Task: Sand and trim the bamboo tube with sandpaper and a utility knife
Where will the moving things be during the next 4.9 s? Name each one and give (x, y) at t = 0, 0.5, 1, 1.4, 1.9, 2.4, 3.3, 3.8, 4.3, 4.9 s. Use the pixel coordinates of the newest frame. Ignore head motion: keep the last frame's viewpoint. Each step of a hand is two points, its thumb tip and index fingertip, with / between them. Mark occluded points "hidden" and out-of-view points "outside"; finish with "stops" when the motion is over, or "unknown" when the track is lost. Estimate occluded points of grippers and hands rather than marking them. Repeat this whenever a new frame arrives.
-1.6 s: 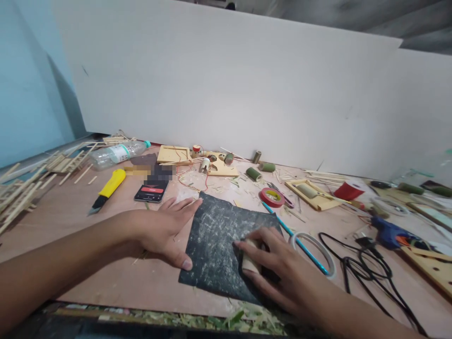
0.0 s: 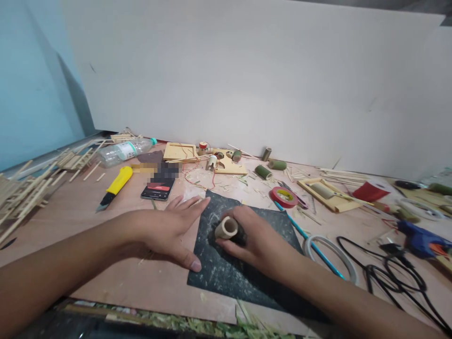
short pale bamboo tube: (227, 229) (225, 197) (217, 225) (226, 209) (211, 234) (235, 198) (240, 219) (241, 232) (267, 243) (307, 264)
black sandpaper sheet: (249, 252) (243, 234) (242, 234) (244, 237) (244, 231) (244, 232) (244, 234) (243, 232) stops
left hand: (198, 272)/(206, 200) (206, 249)/(210, 197) (201, 257)/(208, 198) stops
right hand: (223, 238)/(226, 223) (217, 208)/(229, 206) (213, 230)/(221, 223) (215, 224)/(227, 220) (212, 230)/(222, 224) (223, 212)/(234, 209) (234, 227)/(247, 225) (233, 241)/(246, 239) (260, 254)/(267, 251) (300, 274)/(304, 269)

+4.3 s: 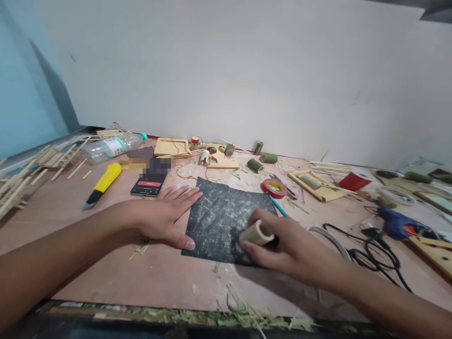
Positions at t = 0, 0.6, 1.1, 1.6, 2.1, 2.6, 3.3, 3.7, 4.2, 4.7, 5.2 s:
short pale bamboo tube: (257, 234) (295, 252) (266, 252) (252, 212) (298, 249) (279, 215) (254, 217) (258, 216) (250, 240) (255, 225) (262, 205)
black sandpaper sheet: (234, 224) (232, 224) (231, 222) (232, 226) (237, 233) (227, 233) (210, 220) stops
left hand: (195, 250)/(200, 193) (195, 248)/(200, 193) (196, 249)/(201, 194) (194, 248)/(200, 193) (196, 255)/(204, 197) (182, 227)/(198, 193) (235, 268)/(235, 207) (235, 274)/(237, 209) (238, 274)/(236, 208) stops
right hand: (250, 245)/(257, 242) (288, 262)/(292, 257) (266, 266)/(264, 257) (246, 221)/(254, 218) (290, 257)/(295, 255) (268, 223)/(272, 220) (247, 225)/(258, 222) (249, 232)/(255, 227) (248, 235)/(254, 230) (253, 229)/(254, 223) (253, 217)/(259, 213)

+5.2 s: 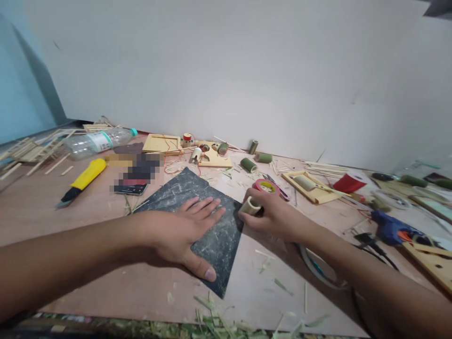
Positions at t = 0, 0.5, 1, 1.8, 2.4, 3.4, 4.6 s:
short pale bamboo tube: (250, 207) (252, 211) (253, 207) (264, 228) (247, 213) (235, 216) (241, 214)
black sandpaper sheet: (196, 222) (195, 222) (195, 222) (195, 221) (195, 224) (211, 211) (215, 209)
left hand: (218, 281)/(224, 209) (217, 281)/(224, 209) (216, 282)/(224, 209) (212, 285)/(223, 210) (154, 212)/(184, 184) (175, 197)/(185, 190) (186, 218)/(186, 186)
right hand: (240, 220)/(246, 216) (237, 217)/(255, 217) (240, 208)/(251, 207) (279, 239)/(259, 213) (245, 208)/(236, 195) (227, 224)/(229, 215) (235, 222)/(237, 213)

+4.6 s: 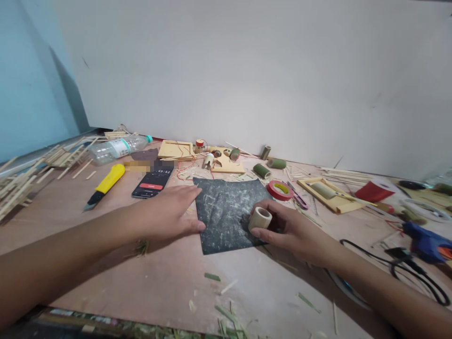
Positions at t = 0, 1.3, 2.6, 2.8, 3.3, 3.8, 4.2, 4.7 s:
short pale bamboo tube: (260, 220) (203, 210) (210, 198) (210, 199) (204, 227) (210, 198) (211, 205) (216, 192)
black sandpaper sheet: (232, 215) (234, 217) (233, 216) (232, 216) (242, 235) (246, 236) stops
left hand: (203, 222)/(201, 191) (208, 252)/(200, 191) (207, 232)/(201, 178) (208, 243)/(199, 186) (200, 262)/(205, 193) stops
right hand: (254, 229)/(254, 220) (198, 218)/(205, 211) (204, 207)/(203, 194) (204, 209)/(211, 204) (204, 241)/(201, 230) (205, 218)/(205, 211) (206, 221)/(207, 214) (208, 214)/(208, 208)

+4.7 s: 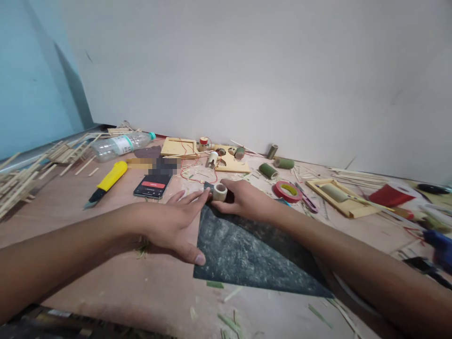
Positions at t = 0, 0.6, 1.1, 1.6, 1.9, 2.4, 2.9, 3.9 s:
short pale bamboo tube: (220, 193) (218, 197) (213, 207) (208, 225) (205, 232) (219, 202) (216, 196) (206, 223)
right hand: (212, 215)/(212, 209) (210, 216)/(210, 211) (211, 224)/(207, 214) (212, 229)/(207, 219) (211, 235)/(204, 223) (213, 223)/(210, 216) (208, 218)/(208, 212) (210, 231)/(205, 219)

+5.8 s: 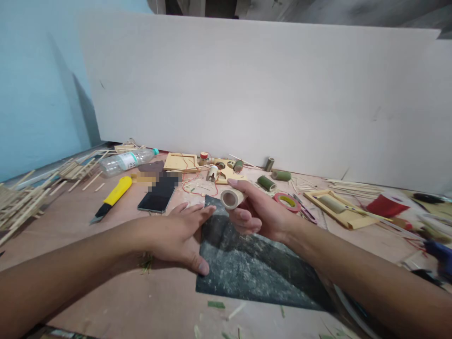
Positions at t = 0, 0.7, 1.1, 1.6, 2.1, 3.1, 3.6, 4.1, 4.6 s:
short pale bamboo tube: (232, 199) (225, 211) (221, 206) (225, 210) (220, 196) (229, 199) (224, 200) (221, 200) (220, 215)
left hand: (210, 273)/(215, 212) (211, 212)/(205, 221) (205, 206)/(201, 217) (209, 211)/(204, 221) (207, 209)/(203, 217) (218, 198)/(217, 201) (216, 191)/(214, 202) (214, 194)/(217, 194) (210, 255)/(212, 198)
right hand: (227, 180)/(241, 209) (214, 195)/(230, 214) (218, 190)/(222, 207) (221, 186)/(234, 217) (220, 194)/(224, 200) (221, 206)/(229, 196) (218, 208)/(224, 195) (214, 209)/(213, 193) (215, 221)/(213, 213)

